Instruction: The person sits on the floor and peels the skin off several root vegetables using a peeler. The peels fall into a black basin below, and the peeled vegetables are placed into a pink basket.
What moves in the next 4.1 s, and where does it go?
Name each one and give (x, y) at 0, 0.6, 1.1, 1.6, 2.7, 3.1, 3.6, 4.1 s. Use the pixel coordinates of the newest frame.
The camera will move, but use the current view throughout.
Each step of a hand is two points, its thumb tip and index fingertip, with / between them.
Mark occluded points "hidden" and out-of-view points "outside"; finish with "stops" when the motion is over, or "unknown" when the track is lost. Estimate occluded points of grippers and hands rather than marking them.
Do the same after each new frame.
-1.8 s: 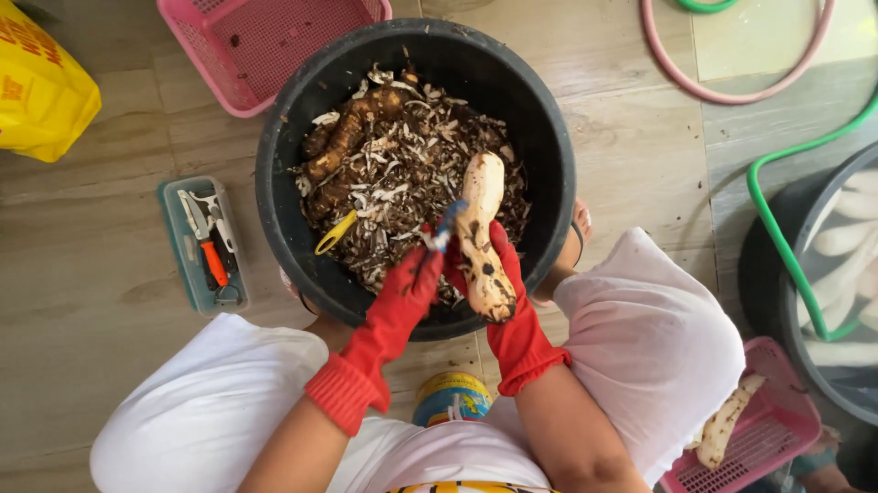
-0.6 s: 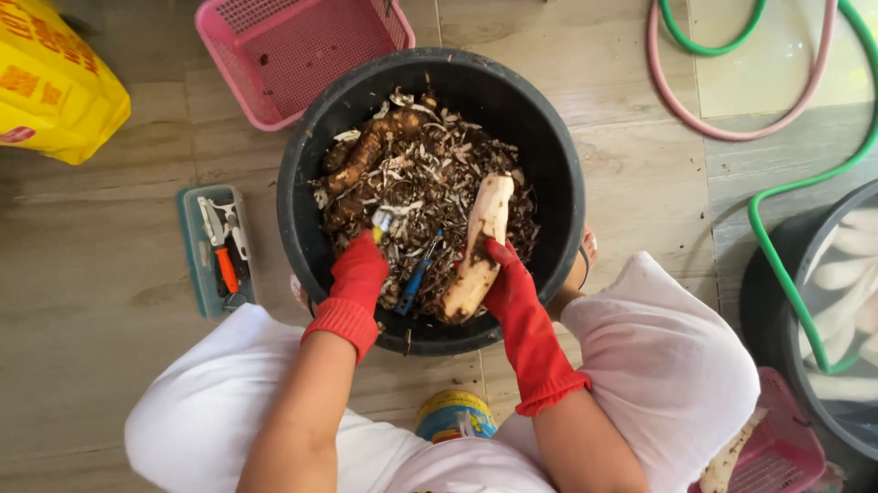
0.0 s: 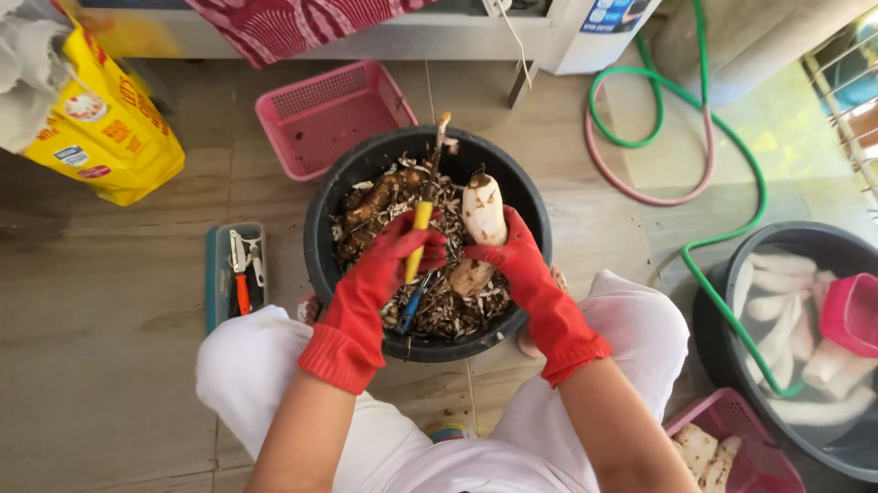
peeled cassava root: (481, 230) (490, 181) (469, 171) (469, 162) (477, 155) (489, 140) (516, 134) (500, 145)
yellow-handled knife: (420, 230) (447, 147) (425, 121) (428, 127) (437, 103) (405, 110) (456, 131) (441, 188)
left hand: (428, 226)/(434, 211) (447, 161)/(450, 153) (476, 179)/(434, 90) (471, 167)/(438, 99) (436, 137)/(430, 94) (415, 133)/(404, 88) (461, 154)/(464, 132) (448, 214)/(479, 185)
right hand: (456, 254)/(478, 212) (487, 212)/(487, 162) (455, 197)/(455, 155) (441, 186)/(445, 147) (466, 182)/(475, 138) (468, 168)/(481, 122) (551, 90)/(511, 81) (514, 93)/(484, 123)

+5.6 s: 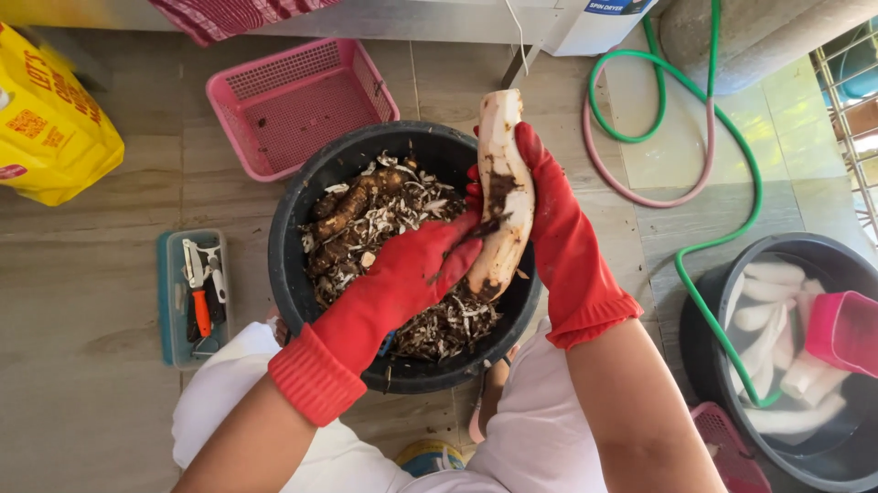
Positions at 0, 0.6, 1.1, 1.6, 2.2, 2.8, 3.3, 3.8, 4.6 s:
peeled cassava root: (503, 194) (502, 196) (501, 198) (482, 206) (479, 219) (479, 219) (476, 216) (500, 199) (474, 180)
yellow-handled knife: (473, 233) (466, 234) (469, 230) (450, 189) (456, 189) (456, 210) (451, 216) (413, 226) (445, 209)
left hand: (481, 248)/(484, 216) (484, 240)/(483, 209) (482, 243)/(482, 207) (449, 206)/(443, 188) (461, 203)/(451, 201) (477, 220)/(448, 222) (483, 216)/(465, 223) (413, 193)/(423, 236) (469, 220)/(456, 195)
right hand: (534, 132)/(480, 153) (528, 141)/(473, 144) (528, 137)/(469, 160) (502, 148)/(454, 158) (502, 160)/(457, 170) (483, 156)/(432, 176) (489, 146)/(443, 180) (533, 153)/(476, 142) (487, 153)/(471, 135)

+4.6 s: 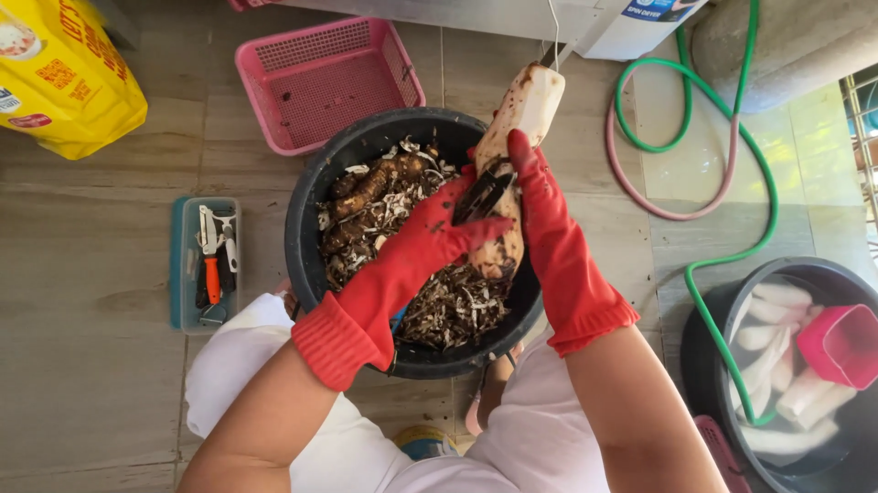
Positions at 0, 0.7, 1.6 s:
peeled cassava root: (506, 170) (495, 186) (504, 195)
yellow-handled knife: (477, 196) (468, 166) (464, 196)
left hand: (504, 208)/(487, 183) (461, 187)/(449, 180) (498, 225)/(473, 204)
right hand: (524, 143)/(507, 125) (529, 153)/(486, 134) (512, 220)/(524, 151)

